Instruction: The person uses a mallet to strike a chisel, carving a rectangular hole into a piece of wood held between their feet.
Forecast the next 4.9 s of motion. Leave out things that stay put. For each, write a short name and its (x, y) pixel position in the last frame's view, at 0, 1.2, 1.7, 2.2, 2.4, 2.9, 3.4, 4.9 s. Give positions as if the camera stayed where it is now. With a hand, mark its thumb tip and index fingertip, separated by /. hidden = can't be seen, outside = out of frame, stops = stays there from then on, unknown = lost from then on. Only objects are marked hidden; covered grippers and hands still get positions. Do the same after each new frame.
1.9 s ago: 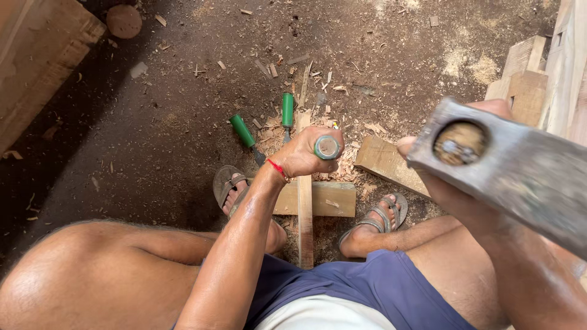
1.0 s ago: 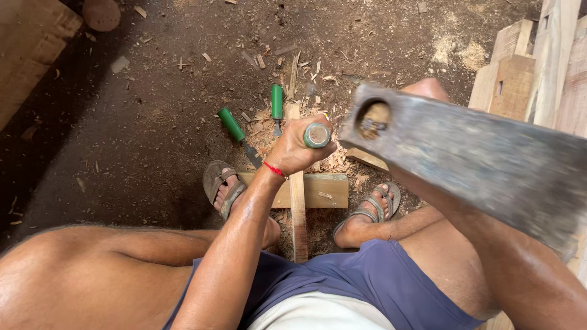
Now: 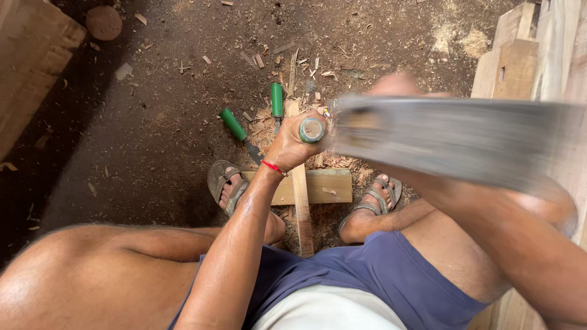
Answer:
steel adze hammer with wooden handle: (440, 138) (407, 135) (403, 125) (401, 124) (399, 125) (381, 97) (320, 112) (393, 140)
green-handled narrow chisel with blue label: (310, 131) (249, 126) (251, 130) (249, 129) (248, 127) (254, 130) (254, 135) (284, 127)
left hand: (332, 142)/(327, 130) (258, 123)/(239, 117) (252, 134)/(237, 123) (249, 135)/(235, 124) (249, 133)/(235, 122) (263, 134)/(248, 125) (282, 124)/(270, 107) (314, 134)/(311, 122)
right hand: (352, 133)/(351, 129) (368, 142)/(374, 141) (361, 138)/(366, 135) (359, 137)/(364, 135) (357, 139)/(363, 136) (327, 133)/(335, 116) (294, 111)/(294, 109) (332, 115)/(332, 115)

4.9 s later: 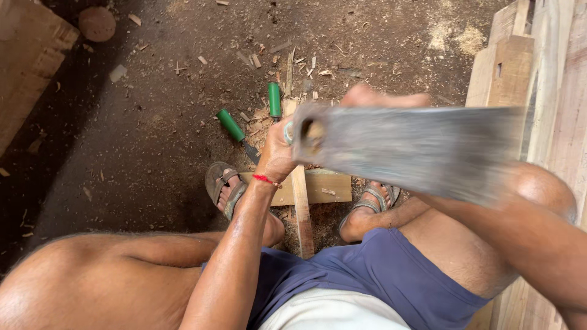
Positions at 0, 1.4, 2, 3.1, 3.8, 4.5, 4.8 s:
steel adze hammer with wooden handle: (404, 147) (463, 60) (448, 109) (442, 110) (421, 98) (370, 149) (366, 143)
green-handled narrow chisel with blue label: (289, 134) (272, 130) (308, 139) (290, 109) (273, 129) (288, 137) (287, 133)
left hand: (320, 141)/(317, 128) (289, 143)/(281, 129) (313, 155)/(321, 143) (315, 119)/(306, 104) (290, 141)/(283, 125) (311, 135)/(306, 126) (313, 135)/(309, 125)
right hand: (341, 122)/(340, 122) (408, 84)/(420, 95) (371, 119)/(381, 104) (366, 121)/(376, 104) (362, 123)/(371, 100) (324, 130)/(327, 138) (330, 128)/(332, 138)

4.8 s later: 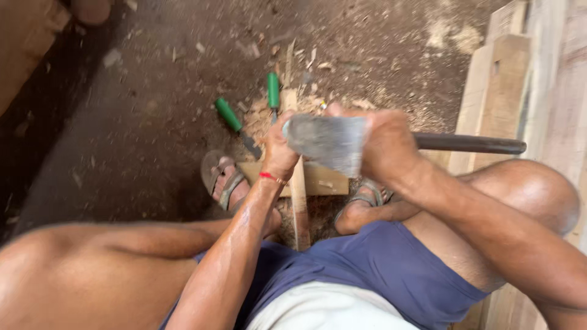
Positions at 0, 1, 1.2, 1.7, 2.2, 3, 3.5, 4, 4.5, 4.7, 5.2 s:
steel adze hammer with wooden handle: (367, 142) (440, 106) (438, 115) (432, 123) (448, 115) (437, 114) (370, 151) (366, 150) (387, 143) (391, 121) (445, 78)
green-handled narrow chisel with blue label: (287, 130) (257, 104) (259, 106) (266, 111) (269, 124) (274, 136) (286, 145) (286, 139) (287, 133) stops
left hand: (313, 132)/(309, 123) (281, 100)/(267, 87) (285, 101)/(270, 88) (288, 110)/(278, 97) (286, 132)/(276, 118) (292, 144)/(285, 132) (318, 144)/(310, 139) (310, 139)/(305, 132) (316, 139)/(312, 127) (314, 132)/(308, 123) (303, 141)/(298, 132)
right hand: (330, 126)/(332, 136) (395, 106)/(411, 103) (394, 115)/(407, 106) (380, 123)/(386, 117) (374, 112)/(382, 109) (369, 130)/(373, 116) (323, 158)/(330, 136) (337, 139)/(342, 137) (343, 134)/(330, 120) (361, 119)/(357, 112) (378, 111)/(386, 101)

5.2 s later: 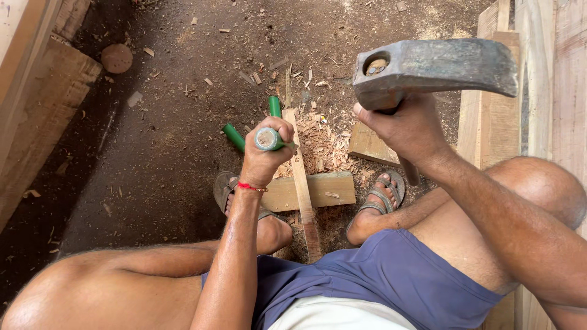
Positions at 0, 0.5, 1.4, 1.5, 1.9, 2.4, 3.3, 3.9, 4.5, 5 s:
steel adze hammer with wooden handle: (417, 75) (413, 81) (361, 149) (369, 156) (370, 169) (437, 128) (458, 109) (434, 119) (445, 99) (453, 85)
green-handled narrow chisel with blue label: (274, 141) (277, 144) (291, 148) (292, 144) (300, 146) (266, 91) (256, 127) stops
green-handled wide chisel: (240, 144) (240, 144) (240, 144) (240, 144) (240, 144) (240, 144) (240, 144) (247, 147) (253, 137) (287, 110)
left hand: (294, 148)/(286, 140) (293, 151)/(288, 143) (323, 155)/(318, 140) (318, 158)/(317, 134) (321, 157)/(317, 147) (301, 93)/(285, 88) (251, 123)/(235, 116) (246, 138)/(225, 139) (249, 122)/(247, 115) (315, 116)/(295, 93)
right hand: (358, 114)/(366, 103) (355, 123)/(361, 104) (322, 145)/(325, 135) (327, 155)/(330, 144) (326, 161)/(326, 147) (364, 117)/(377, 116) (431, 99)/(445, 98) (447, 109)/(456, 113) (423, 91)/(434, 92) (410, 86)/(420, 82)

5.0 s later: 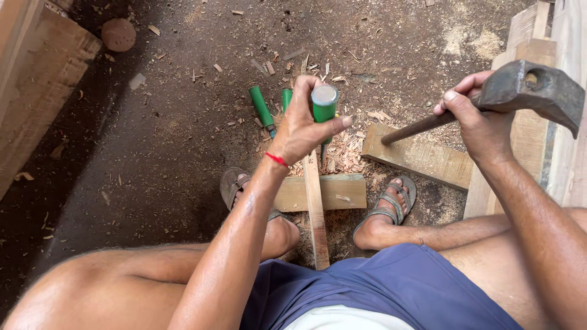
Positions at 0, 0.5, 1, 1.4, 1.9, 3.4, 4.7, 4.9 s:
steel adze hammer with wooden handle: (500, 96) (498, 91) (500, 89) (501, 91) (501, 92) (497, 94) (391, 143) (404, 146)
green-handled wide chisel: (325, 112) (330, 135) (331, 135) (333, 139) (335, 141) (334, 143) (327, 141) (329, 142)
left hand: (347, 118)/(325, 91) (360, 149)/(351, 133) (342, 149)/(349, 132) (338, 156)/(351, 134) (338, 160)/(351, 140) (337, 161)/(352, 142) (331, 161)/(352, 134) (331, 161)/(350, 136)
right hand: (450, 93)/(462, 90) (448, 90)/(459, 86) (448, 92)/(459, 87) (449, 93)/(458, 86) (449, 94)/(459, 86) (444, 94)/(454, 86) (366, 146)/(361, 135) (365, 147)/(363, 138)

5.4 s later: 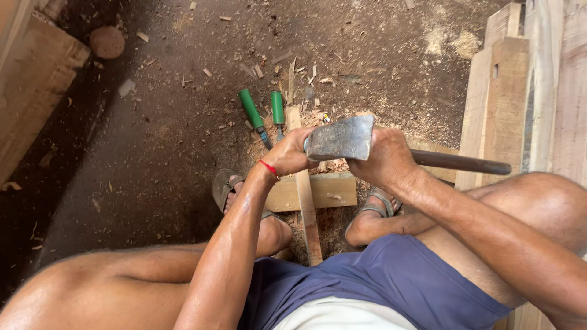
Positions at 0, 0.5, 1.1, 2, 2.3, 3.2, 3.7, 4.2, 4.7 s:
steel adze hammer with wooden handle: (371, 147) (375, 146) (365, 152) (408, 165) (471, 142) (446, 97) (448, 99) (442, 100) (383, 137)
green-handled wide chisel: (310, 146) (307, 143) (307, 152) (307, 165) (298, 160) (304, 113) (312, 128) (312, 132) (309, 136)
left hand: (320, 162)/(330, 142) (317, 160)/(327, 142) (322, 163)/(330, 139) (313, 169)/(318, 157) (308, 168)/(314, 159) (319, 127)/(322, 109) (318, 144)/(324, 126) (318, 149)/(324, 131) (327, 152)/(328, 128)
right hand: (349, 144)/(348, 139) (348, 145)/(343, 139) (339, 144)/(338, 134) (358, 130)/(366, 123) (387, 111)/(401, 102) (403, 108)/(413, 93) (396, 117)/(406, 105) (371, 121)/(384, 103) (334, 130)/(338, 117)

